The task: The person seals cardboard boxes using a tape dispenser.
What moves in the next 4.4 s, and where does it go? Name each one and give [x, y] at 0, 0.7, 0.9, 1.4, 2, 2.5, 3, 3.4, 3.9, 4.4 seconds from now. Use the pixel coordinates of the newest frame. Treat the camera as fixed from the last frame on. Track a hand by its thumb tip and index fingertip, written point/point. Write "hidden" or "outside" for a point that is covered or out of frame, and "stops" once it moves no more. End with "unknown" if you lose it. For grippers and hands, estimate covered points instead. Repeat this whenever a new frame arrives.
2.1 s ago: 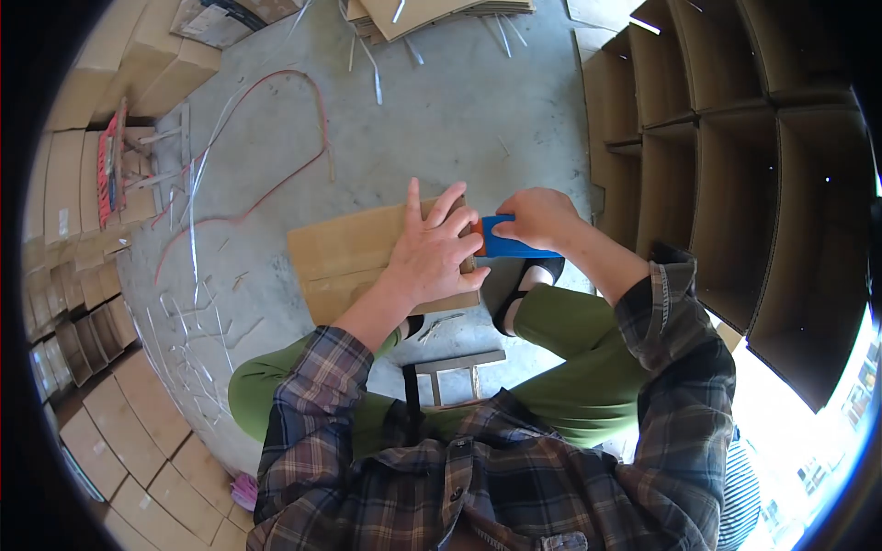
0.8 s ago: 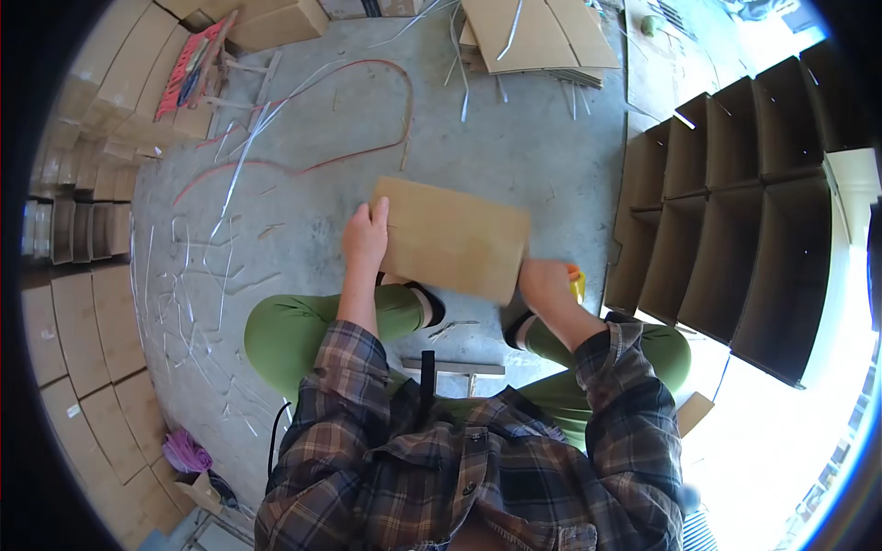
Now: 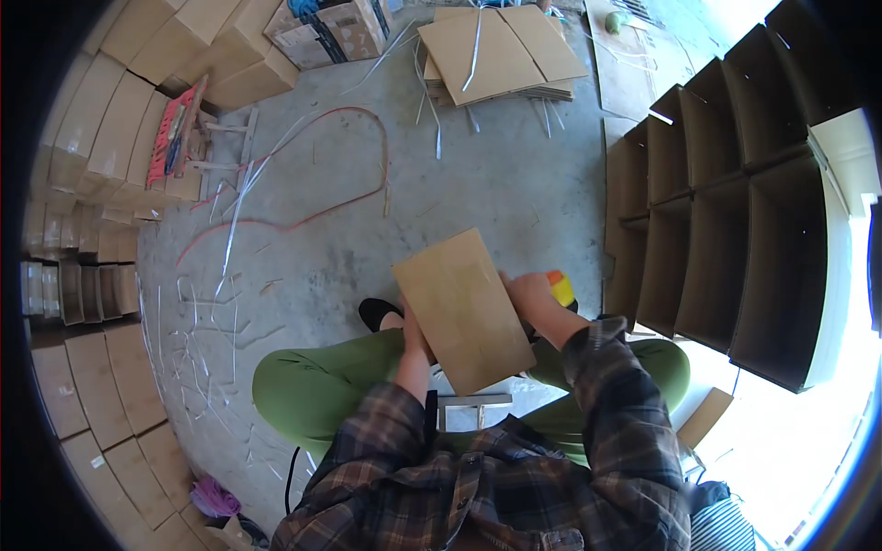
brown cardboard box: [463, 311] [519, 282] [511, 283] [773, 213] hidden [855, 254] stops
blue and orange tape dispenser: [557, 289] [624, 233] [628, 250] [636, 265] [645, 284] [610, 267] [584, 237] [576, 228] [600, 254] [564, 293]
brown cardboard box: [499, 52] [499, 52] [499, 52] [499, 52] [499, 52] [499, 52] [499, 52] [506, 43] [462, 106] [443, 324]
left hand: [410, 293]/[433, 287] [465, 292]/[471, 302] [451, 284]/[465, 289] unknown
right hand: [507, 287]/[500, 269] [623, 239]/[633, 222] [631, 245]/[643, 232] [588, 237]/[607, 203] [595, 255]/[592, 249] [614, 265]/[614, 246] [589, 236]/[587, 217] [583, 230]/[581, 211] [604, 246]/[597, 231] [563, 283]/[556, 275]

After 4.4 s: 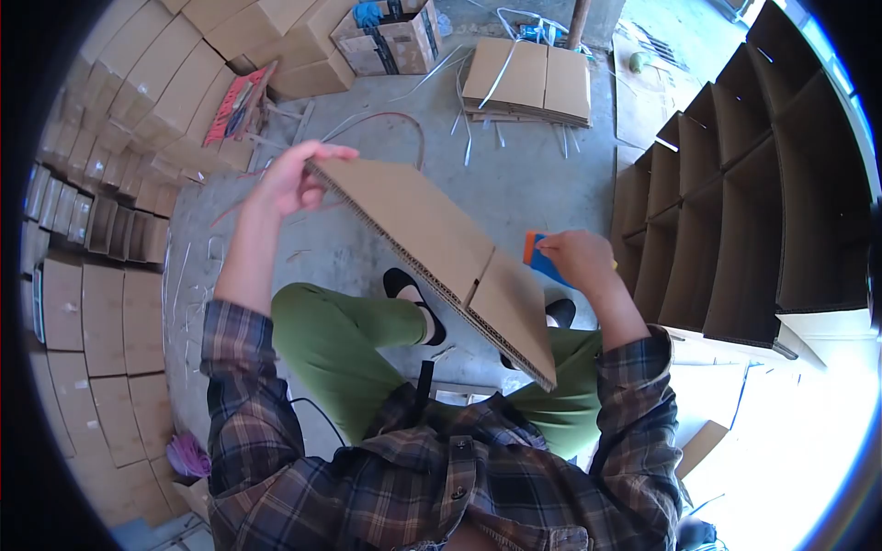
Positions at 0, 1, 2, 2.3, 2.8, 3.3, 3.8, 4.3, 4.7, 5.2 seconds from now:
blue and orange tape dispenser: [550, 260] [490, 271] [531, 316] [533, 317] [536, 321] [532, 324] [534, 323] [545, 317] [559, 302] [529, 288]
brown cardboard box: [441, 255] [455, 272] [460, 267] [460, 266] [466, 266] [462, 267] [459, 272] [460, 270] [458, 270] [453, 271]
left hand: [326, 147]/[350, 150] [463, 268]/[454, 244] [418, 227]/[408, 201] [468, 317]/[464, 284] [484, 296]/[477, 302] [493, 300]/[495, 274] [479, 246]/[471, 204] [486, 264]/[478, 236] [500, 236]/[472, 220] [498, 233]/[499, 222]
right hand: [549, 249]/[544, 245] [453, 257]/[479, 254] [509, 294]/[525, 297] [507, 294]/[525, 299] [511, 294]/[529, 301] [506, 299]/[524, 305] [507, 296]/[526, 303] [503, 298]/[523, 303] [500, 296]/[520, 302] [499, 275]/[526, 276]

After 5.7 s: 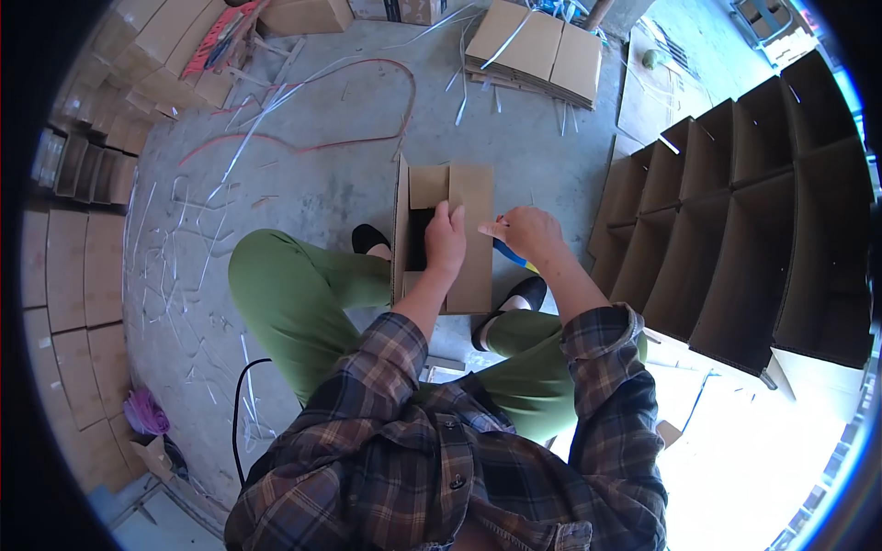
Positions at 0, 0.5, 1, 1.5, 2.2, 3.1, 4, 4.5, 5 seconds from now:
blue and orange tape dispenser: [513, 253] [507, 260] [509, 259] [504, 263] [507, 255] [438, 182] [440, 184] stops
left hand: [461, 205]/[459, 204] [428, 261]/[402, 211] [461, 257]/[433, 217] [459, 265]/[438, 221] [455, 272]/[445, 229] [430, 247]/[424, 228] [385, 162]/[412, 181] [391, 162]/[418, 187] [402, 173]/[415, 186]
right hand: [480, 233]/[509, 234] [466, 240]/[497, 241] [470, 239]/[501, 244] [466, 242]/[500, 249] [489, 235]/[509, 239] [445, 170]/[446, 166] stops

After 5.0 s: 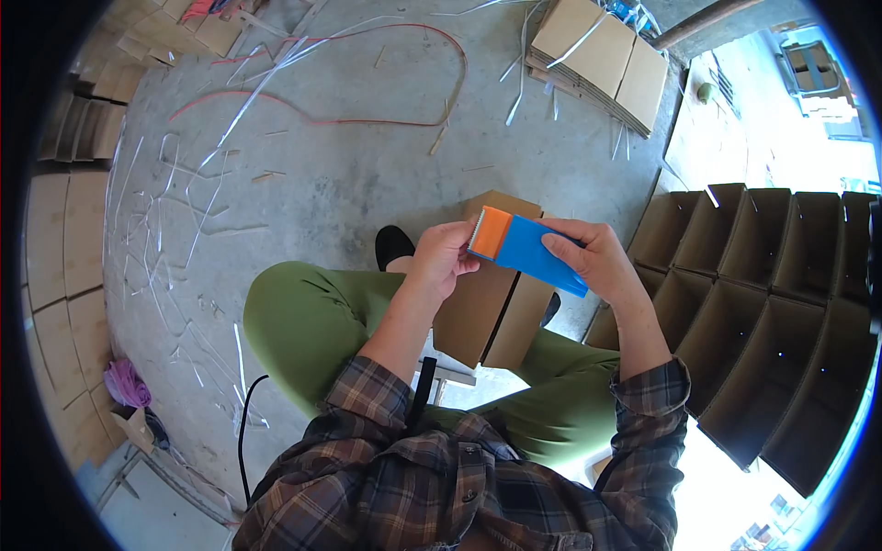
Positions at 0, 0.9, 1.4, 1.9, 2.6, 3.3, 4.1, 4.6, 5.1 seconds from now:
blue and orange tape dispenser: [529, 249] [538, 249] [540, 249] [545, 249] [549, 256] [628, 292] [653, 311] [593, 278] [593, 272]
brown cardboard box: [493, 292] [493, 292] [501, 283] [500, 281] [509, 286] stops
left hand: [472, 212]/[483, 228] [456, 204]/[463, 215] [467, 215]/[457, 211] [459, 234]/[468, 231] [505, 330]/[539, 297] [508, 321]/[537, 297] stops
right hand: [546, 239]/[538, 227] [555, 238]/[556, 225] [556, 236]/[555, 226] [560, 233]/[561, 223] [557, 244]/[557, 232] [640, 294]/[632, 273] [659, 311]/[654, 292] [599, 279]/[598, 261] [595, 258]/[595, 252]

